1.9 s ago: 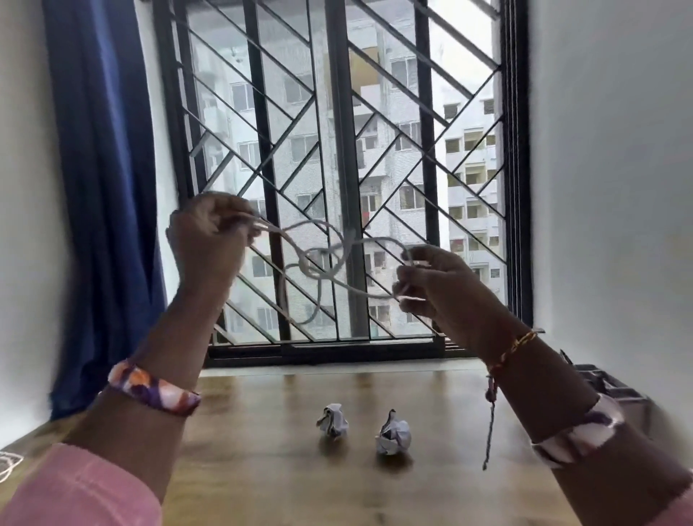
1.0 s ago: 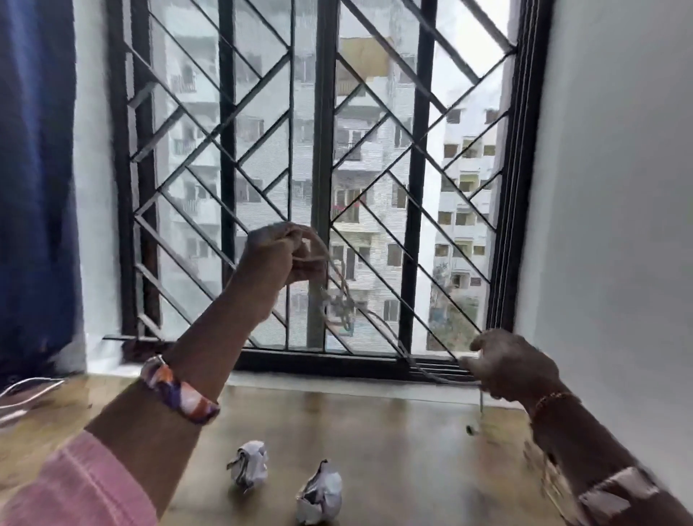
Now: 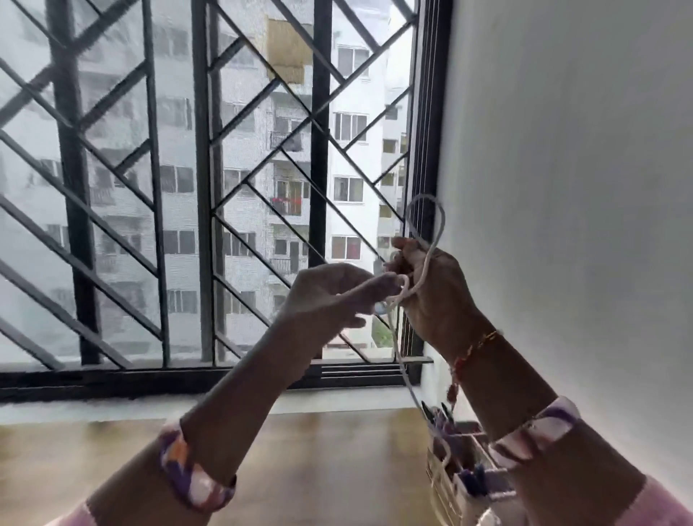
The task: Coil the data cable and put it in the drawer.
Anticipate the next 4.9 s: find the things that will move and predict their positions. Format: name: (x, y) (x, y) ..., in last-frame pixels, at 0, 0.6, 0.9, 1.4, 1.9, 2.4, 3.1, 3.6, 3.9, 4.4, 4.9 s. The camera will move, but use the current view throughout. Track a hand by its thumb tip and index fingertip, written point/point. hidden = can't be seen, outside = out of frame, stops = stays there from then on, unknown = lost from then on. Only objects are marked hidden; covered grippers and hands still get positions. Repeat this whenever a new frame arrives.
white data cable: (409, 284) (332, 298) (317, 312) (318, 302) (279, 209) (98, 286) (49, 252) (131, 294) (307, 262) (391, 247) (440, 241)
left hand: (399, 287)/(386, 296) (215, 248)/(224, 232) (195, 296)/(205, 273) (306, 278)/(298, 267) (152, 273)/(155, 226) (89, 285)/(89, 255) outside (79, 317)/(85, 304) unknown
right hand: (397, 240)/(387, 240) (417, 313)/(411, 300) (390, 297)/(379, 293) (329, 235)/(309, 216) (272, 160)/(274, 142) (197, 189)/(179, 166) (207, 199)/(246, 185) (335, 185)/(299, 197) (296, 156)/(276, 178) (331, 175)/(338, 196) (384, 183)/(388, 208)

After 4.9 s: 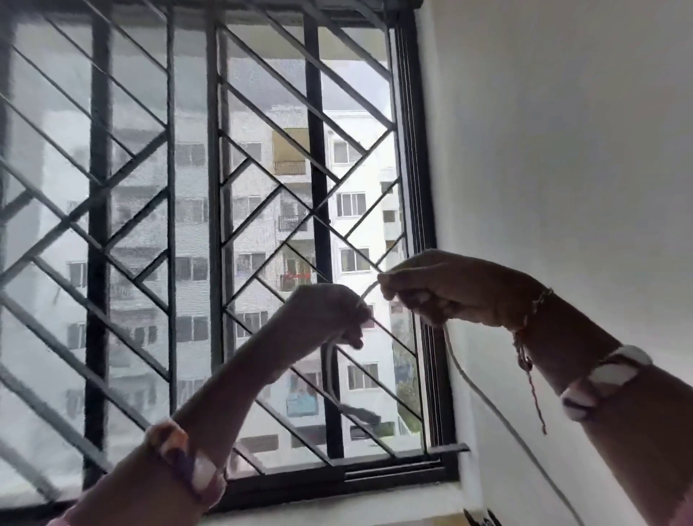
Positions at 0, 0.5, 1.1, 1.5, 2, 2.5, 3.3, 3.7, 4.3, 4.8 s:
white data cable: (446, 336) (379, 305) (312, 322) (363, 324) (323, 324) (319, 275) (335, 308) (252, 284) (313, 301) (281, 316)
left hand: (372, 316)/(369, 320) (368, 353)/(357, 346) (267, 252)/(258, 276) (363, 295)/(367, 333) (277, 275)/(272, 284) (317, 241)/(310, 254) (347, 288)/(341, 311) (210, 234)/(226, 236) (307, 262)/(315, 294) (283, 295)/(264, 312)
right hand: (382, 285)/(389, 308) (394, 283)/(398, 297) (352, 326)/(343, 338) (377, 305)/(382, 344) (369, 323)/(379, 352) (364, 301)/(371, 338) (373, 273)/(364, 289) (329, 332)/(317, 333) (336, 289)/(336, 308) (320, 319)/(312, 315)

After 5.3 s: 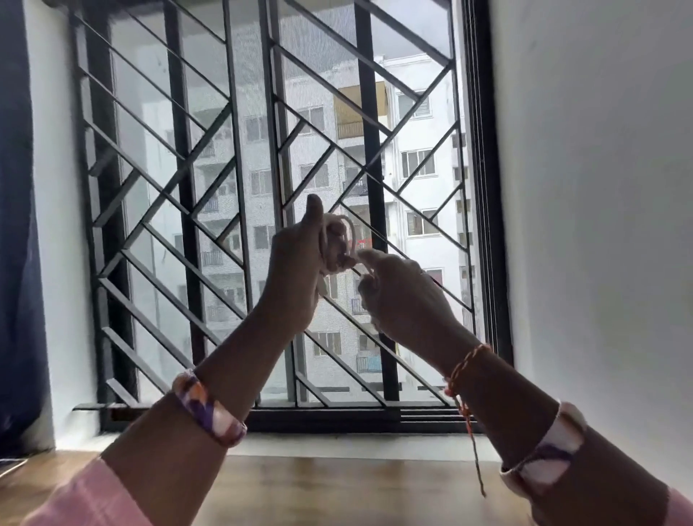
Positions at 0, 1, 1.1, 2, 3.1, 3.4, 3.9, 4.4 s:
white data cable: (339, 244) (339, 286) (337, 294) (336, 296) (361, 365) (377, 374) (375, 361) (367, 344)
left hand: (317, 192)/(351, 233) (372, 249)/(380, 263) (364, 264)/(367, 278) (331, 268)/(327, 249) (364, 352)/(349, 368) (388, 360)/(376, 377) (382, 332)/(392, 357) (376, 333)/(369, 351)
right hand: (357, 270)/(343, 249) (319, 253)/(327, 271) (316, 267)/(328, 282) (333, 242)/(328, 272) (361, 341)/(371, 364) (374, 361)/(383, 382) (373, 362)/(374, 353) (373, 307)/(368, 316)

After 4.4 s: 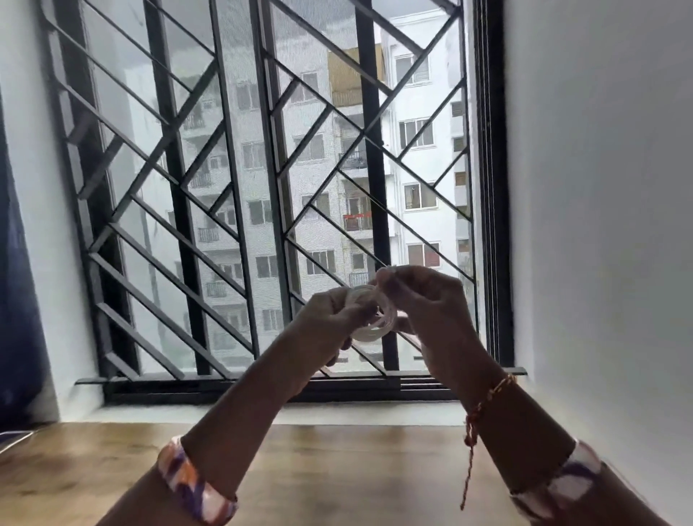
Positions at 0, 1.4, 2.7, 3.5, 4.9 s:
white data cable: (370, 313) (243, 393) (254, 437) (244, 455) outside
left hand: (380, 303)/(373, 321) (216, 412)/(211, 390) (245, 406)/(239, 425) (234, 420)/(256, 437) outside
right hand: (377, 276)/(372, 285) (224, 385)/(225, 395) (241, 422)/(242, 432) (243, 450)/(238, 446) outside

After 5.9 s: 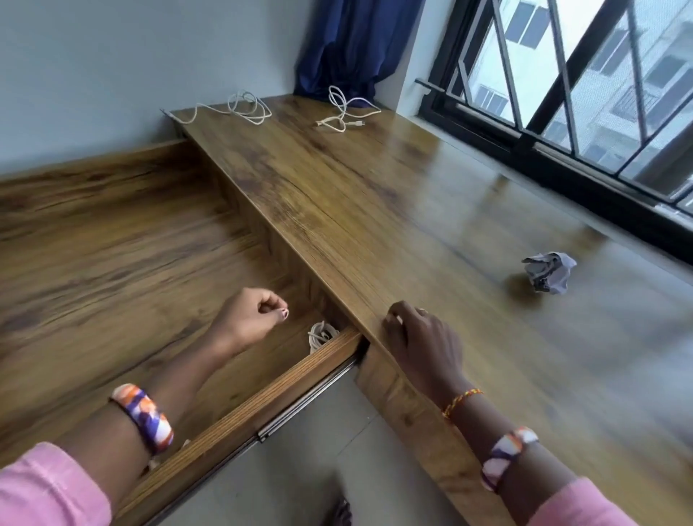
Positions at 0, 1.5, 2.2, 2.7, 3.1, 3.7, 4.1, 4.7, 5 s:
white data cable: (240, 108) (351, 172) outside hidden hidden outside outside hidden outside
left hand: (285, 313)/(288, 312) (314, 134)/(322, 117) outside outside outside outside outside unknown
right hand: (390, 316)/(390, 318) (380, 147)/(370, 142) outside unknown

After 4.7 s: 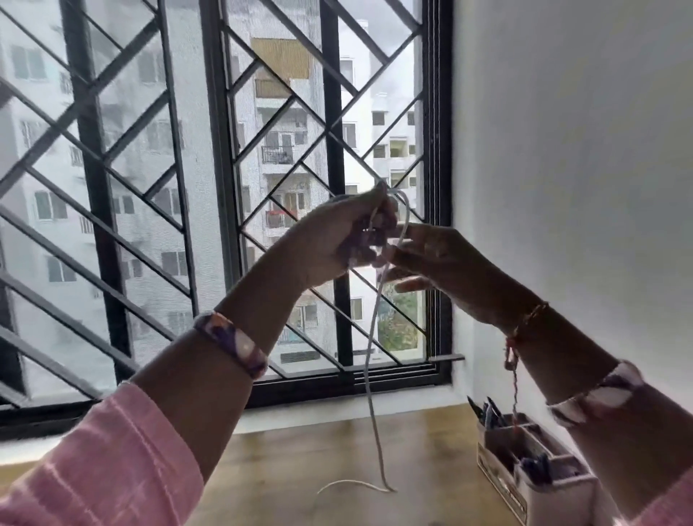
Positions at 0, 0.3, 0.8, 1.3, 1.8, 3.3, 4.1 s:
white data cable: (384, 266) (350, 327) (377, 249) (375, 236) (352, 183) (335, 251) (289, 173)
left hand: (385, 191)/(392, 214) (302, 160)/(305, 158) (300, 147)/(309, 151) (344, 250)/(329, 277) (332, 131)/(350, 147) (275, 177)/(293, 199) (251, 125)/(263, 129)
right hand: (383, 257)/(374, 237) (361, 276)/(350, 280) (357, 260)/(344, 267) (410, 214)/(395, 223) (414, 221)/(413, 256) (375, 265)/(385, 287) (339, 224)/(333, 241)

